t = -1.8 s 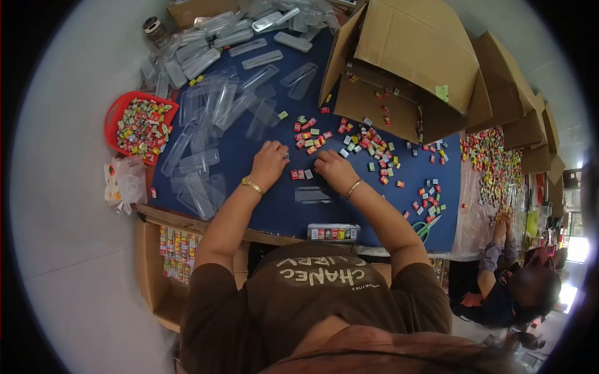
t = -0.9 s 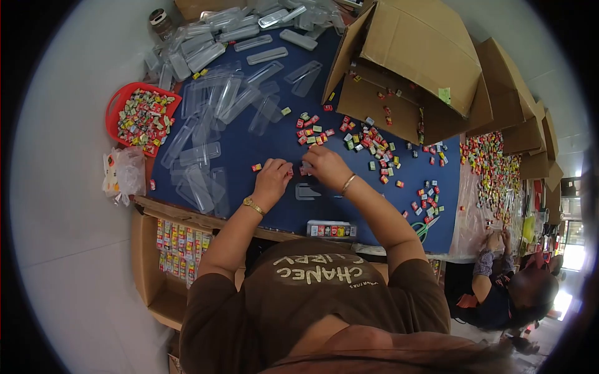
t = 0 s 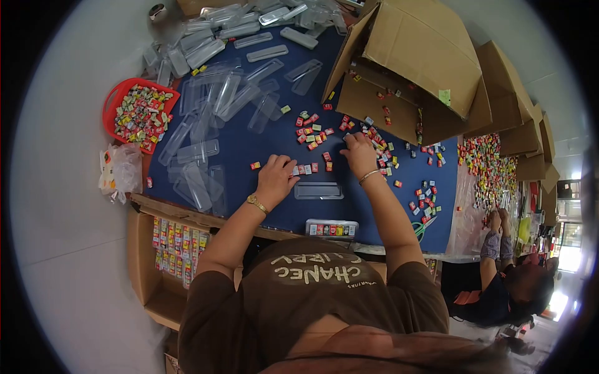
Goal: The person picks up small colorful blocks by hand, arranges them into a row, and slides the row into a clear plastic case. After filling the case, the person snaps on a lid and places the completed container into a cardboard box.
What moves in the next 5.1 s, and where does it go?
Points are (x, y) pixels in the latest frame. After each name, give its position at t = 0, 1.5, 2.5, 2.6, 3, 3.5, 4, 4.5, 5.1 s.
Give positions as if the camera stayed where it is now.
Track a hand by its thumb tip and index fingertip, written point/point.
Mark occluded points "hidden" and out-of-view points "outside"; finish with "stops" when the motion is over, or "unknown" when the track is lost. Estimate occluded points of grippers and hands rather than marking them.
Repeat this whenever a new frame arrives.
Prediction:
stack of filled clear plastic cases: (331, 229) (331, 229) (331, 229) (331, 229) (331, 229) (331, 229) (332, 229) (331, 222) (340, 215)
clear plastic case: (318, 191) (318, 191) (326, 194) (325, 192) (330, 207) (335, 230) (333, 226) (333, 218) (340, 214)
row of small colorful blocks: (303, 169) (299, 171) (325, 193) (323, 193) (328, 207) (333, 231) (332, 225) (332, 217) (340, 214)
left hand: (296, 181)/(297, 164) (290, 178)/(293, 167) (315, 202)/(321, 187) (313, 203)/(317, 185) (314, 215)/(321, 196) (323, 241)/(335, 215) (316, 234)/(329, 214) (320, 228)/(328, 207) (332, 213)/(332, 208)
right hand: (340, 152)/(344, 142) (312, 176)/(308, 167) (337, 197)/(337, 190) (338, 200)/(338, 188) (351, 214)/(351, 207) (347, 240)/(344, 219) (343, 229)/(338, 215) (344, 220)/(339, 211) (344, 214)/(339, 200)

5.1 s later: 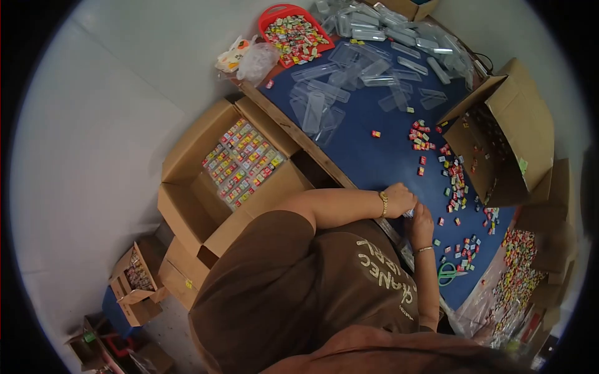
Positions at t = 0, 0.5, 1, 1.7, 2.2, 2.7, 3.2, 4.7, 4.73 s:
clear plastic case: hidden hidden (382, 102) (408, 173) stops
left hand: (404, 207)/(405, 203) (415, 190)/(417, 168) (379, 114)/(370, 113) (417, 145)/(421, 140) (408, 155)/(409, 151) (416, 155)/(420, 148) (397, 156)/(401, 148) (395, 158)/(406, 146) (395, 158)/(406, 147)
right hand: (409, 215)/(414, 200) (404, 227)/(422, 199) (430, 186)/(435, 177) (439, 163)/(442, 158) (419, 166)/(422, 161) (420, 162)/(423, 158) (410, 163)/(414, 156) (425, 154)/(423, 146) (426, 156)/(424, 148)

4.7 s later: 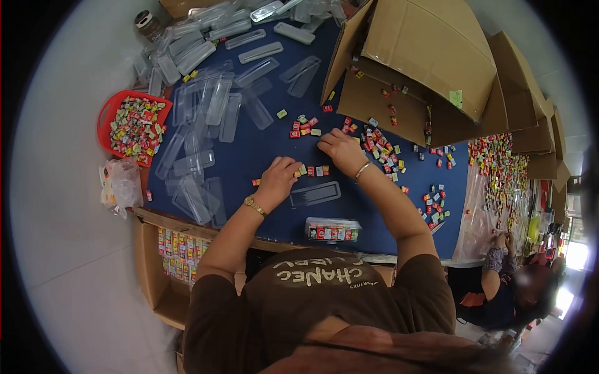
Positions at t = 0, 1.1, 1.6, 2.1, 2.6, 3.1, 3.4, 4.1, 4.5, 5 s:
stack of filled clear plastic cases: (332, 230) (332, 230) (332, 230) (332, 230) (332, 230) (332, 230) (332, 230) (339, 234) (342, 229) (347, 222)
clear plastic case: (315, 194) (315, 194) (315, 194) (316, 197) (314, 197) (314, 196) (319, 202) (340, 230) (342, 227) (348, 220)
row of small colorful blocks: (311, 171) (318, 171) (315, 171) (316, 196) (314, 197) (314, 196) (318, 201) (339, 228) (323, 229) (300, 229)
left hand: (295, 182)/(299, 163) (304, 181)/(307, 167) (300, 183)/(305, 167) (303, 207)/(307, 196) (299, 208)/(301, 191) (297, 210)/(300, 189) (301, 207)/(302, 192) (327, 237)/(337, 210) (334, 225)/(334, 220) (340, 217)/(340, 213)
right hand: (328, 153)/(321, 146) (336, 164)/(337, 160) (328, 174)/(325, 162) (330, 197)/(325, 188) (336, 203)/(331, 189) (333, 199)/(331, 188) (341, 208)/(340, 198) (342, 238)/(342, 214) (345, 229)/(344, 217) (345, 225)/(346, 212)

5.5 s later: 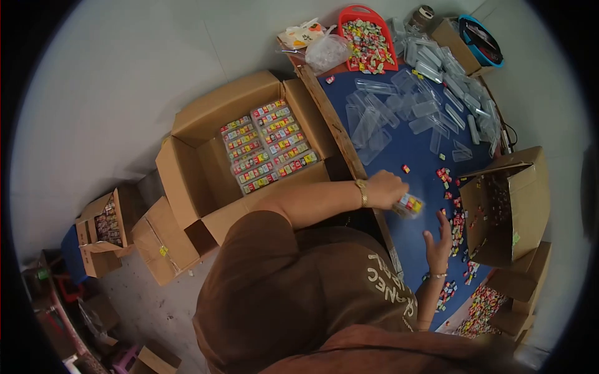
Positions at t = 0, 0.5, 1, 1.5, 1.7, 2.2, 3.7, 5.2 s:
stack of filled clear plastic cases: (404, 203) (399, 172) (405, 173) (408, 171) (406, 173) (312, 98) (248, 148) (261, 136)
clear plastic case: (406, 201) (401, 169) (408, 171) (410, 169) (408, 171) (313, 96) (248, 147) (261, 136)
clear plastic case: hidden (398, 184) hidden hidden hidden (412, 176) (405, 173) (422, 173)
row of small colorful blocks: (408, 202) (407, 167) (416, 170) (418, 167) (414, 169) (318, 93) (250, 145) (261, 136)
left hand: (390, 204)/(396, 195) (384, 178)/(387, 168) (389, 171)/(393, 166) (390, 173)/(394, 164) (389, 176)/(392, 166) (301, 111)/(296, 98) (254, 143)/(253, 142) (252, 132)/(247, 126)
right hand: (420, 234)/(439, 214) (393, 204)/(404, 190) (397, 190)/(417, 172) (400, 191)/(415, 175) (399, 194)/(410, 182) (420, 203)/(427, 188) (406, 195)/(405, 187) (411, 196)/(419, 183)

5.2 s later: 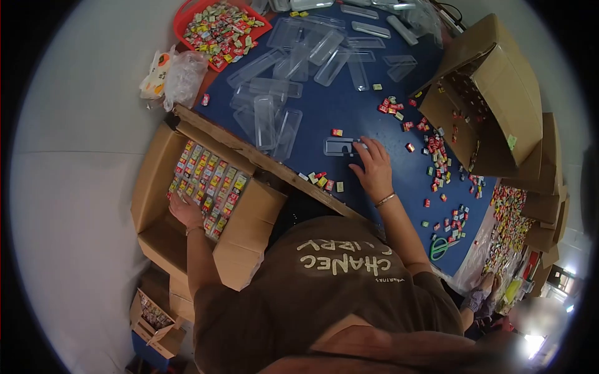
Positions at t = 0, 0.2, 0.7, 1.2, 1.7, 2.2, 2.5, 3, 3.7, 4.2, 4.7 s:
clear plastic case: (343, 148) (354, 152) (413, 170) stops
row of small colorful blocks: (322, 181) (322, 181) (327, 182) (364, 183) (365, 183) (368, 181) (369, 179) (371, 179) (371, 180) (367, 180) (402, 171)
small red and yellow block: (337, 132) (337, 132) (337, 132) (337, 132) (337, 132) (337, 132) (337, 132) (337, 132) (346, 174) hidden hidden
left hand: (184, 191)/(178, 187) (263, 178)/(264, 166) (319, 183)/(325, 172) (362, 179)/(360, 176) (348, 182)/(358, 173) (357, 187)/(362, 179) (350, 181)/(351, 167) (358, 184)/(369, 171) (346, 181)/(354, 167) (356, 185)/(364, 172) (389, 169)/(398, 162)
right hand: (357, 161)/(357, 145) (366, 166)/(367, 148) (337, 193)/(337, 178) (374, 193)/(372, 181) (377, 197)/(382, 182) (373, 190)/(377, 179) (377, 192)/(383, 177) (376, 191)/(382, 177) (381, 192)/(387, 184) (377, 192)/(380, 178) (410, 182)/(414, 173)

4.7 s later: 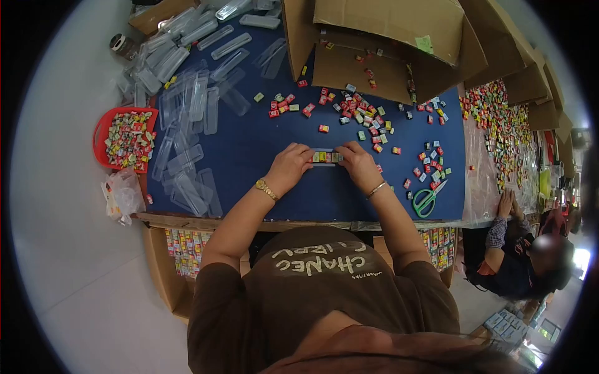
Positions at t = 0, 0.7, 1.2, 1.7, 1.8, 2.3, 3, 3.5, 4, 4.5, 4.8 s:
clear plastic case: (326, 158) (324, 158) (317, 190) (328, 207) stops
clear plastic case: hidden hidden hidden (232, 169) (273, 170) (318, 179) stops
row of small colorful blocks: (326, 157) (324, 158) (317, 190) (327, 208) stops
left hand: (309, 165)/(313, 154) (309, 164)/(304, 160) (302, 201)/(304, 181) (242, 174)/(239, 171) (286, 175)/(283, 174) (306, 122)/(308, 115) (308, 142)/(311, 134) (319, 122)/(323, 112) (304, 162)/(305, 154) (304, 121)/(308, 116) (293, 155)/(293, 148)
right hand: (341, 162)/(338, 152) (341, 162)/(344, 158) (339, 196)/(338, 185) (338, 178)/(339, 171) (344, 148)/(346, 140) (325, 129)/(324, 123) (337, 145)/(335, 136) (346, 136)/(345, 127) (345, 153)/(342, 138) (358, 148)/(358, 140) (340, 154)/(347, 144)

